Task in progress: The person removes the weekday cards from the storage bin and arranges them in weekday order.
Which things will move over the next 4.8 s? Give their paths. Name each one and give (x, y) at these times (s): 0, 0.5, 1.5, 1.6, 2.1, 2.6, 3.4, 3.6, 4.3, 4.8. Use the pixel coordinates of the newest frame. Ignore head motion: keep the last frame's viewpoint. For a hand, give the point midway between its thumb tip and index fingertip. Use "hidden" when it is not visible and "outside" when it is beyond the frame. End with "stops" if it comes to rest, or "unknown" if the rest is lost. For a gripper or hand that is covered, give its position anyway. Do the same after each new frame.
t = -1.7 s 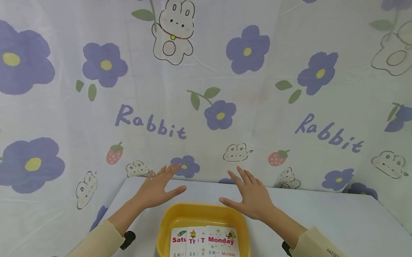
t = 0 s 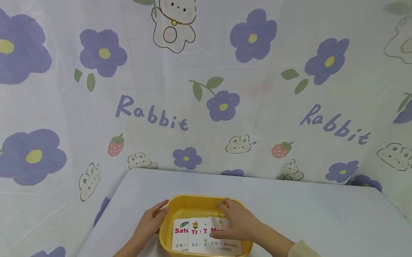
Monday flashcard: (226, 236) (226, 236) (226, 237) (226, 237) (226, 237) (223, 233) (223, 222) (226, 222) (252, 219) (274, 220)
left hand: (176, 197) (174, 202) (173, 207) stops
right hand: (216, 211) (215, 223) (217, 228) (217, 228) (216, 228) (215, 223) (215, 214) (218, 214) (242, 211) (261, 211)

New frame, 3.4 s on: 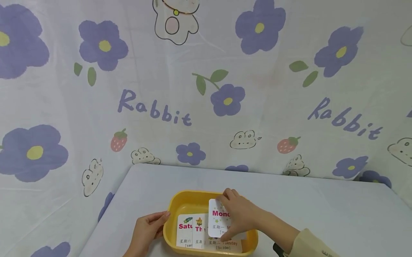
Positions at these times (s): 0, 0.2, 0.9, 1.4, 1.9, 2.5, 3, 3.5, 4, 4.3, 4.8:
Monday flashcard: (228, 219) (230, 219) (257, 217) (280, 218) (282, 216) (271, 204) (267, 203) stops
right hand: (219, 211) (222, 211) (246, 208) (266, 209) (269, 207) (260, 198) (257, 197) (256, 198) (255, 196) (252, 195) (258, 196)

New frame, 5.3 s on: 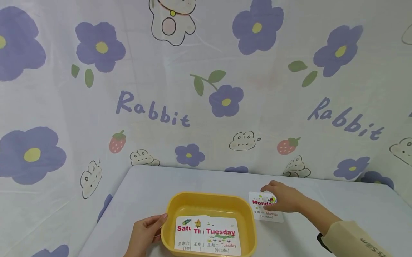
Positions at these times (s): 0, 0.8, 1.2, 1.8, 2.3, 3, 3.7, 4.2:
right hand: (261, 195) (231, 192) (224, 207) (219, 227) stops

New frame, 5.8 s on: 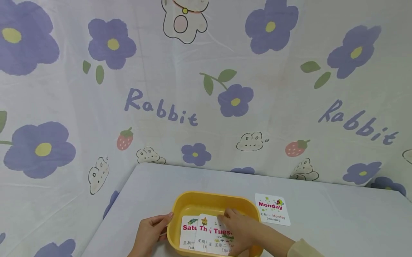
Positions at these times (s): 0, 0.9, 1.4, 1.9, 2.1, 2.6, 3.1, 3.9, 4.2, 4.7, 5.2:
Tuesday flashcard: (230, 238) (231, 236) (231, 235) (230, 230) (230, 227) (241, 220) (264, 216) (303, 220) (311, 221) (316, 222) (313, 215)
right hand: (222, 228) (223, 227) (224, 227) (225, 221) (225, 218) (234, 212) (254, 209) (289, 212) (296, 213) (301, 215) (300, 209)

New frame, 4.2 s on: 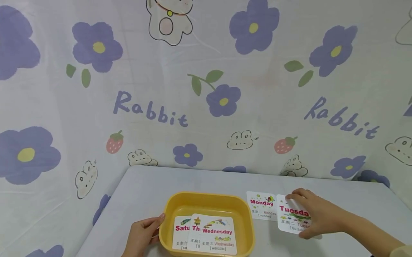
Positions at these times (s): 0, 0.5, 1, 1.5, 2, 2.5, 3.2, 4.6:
Tuesday flashcard: (299, 216) (304, 217) (302, 209) (299, 208) (298, 207) stops
right hand: (285, 208) (291, 211) (289, 205) (288, 204) (287, 204) (286, 205) (286, 204) (253, 199)

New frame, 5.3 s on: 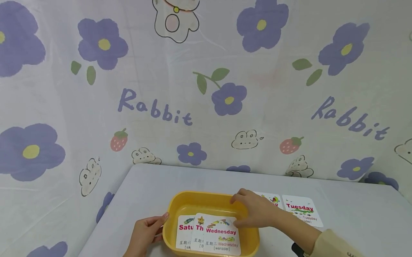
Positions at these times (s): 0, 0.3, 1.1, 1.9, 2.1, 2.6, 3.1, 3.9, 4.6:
Wednesday flashcard: (222, 236) (222, 236) (222, 236) (222, 235) (222, 235) (221, 229) (222, 226) (232, 223) (254, 217)
right hand: (233, 206) (226, 212) (219, 225) (219, 228) (218, 228) (218, 221) (219, 219) (228, 215) (249, 211)

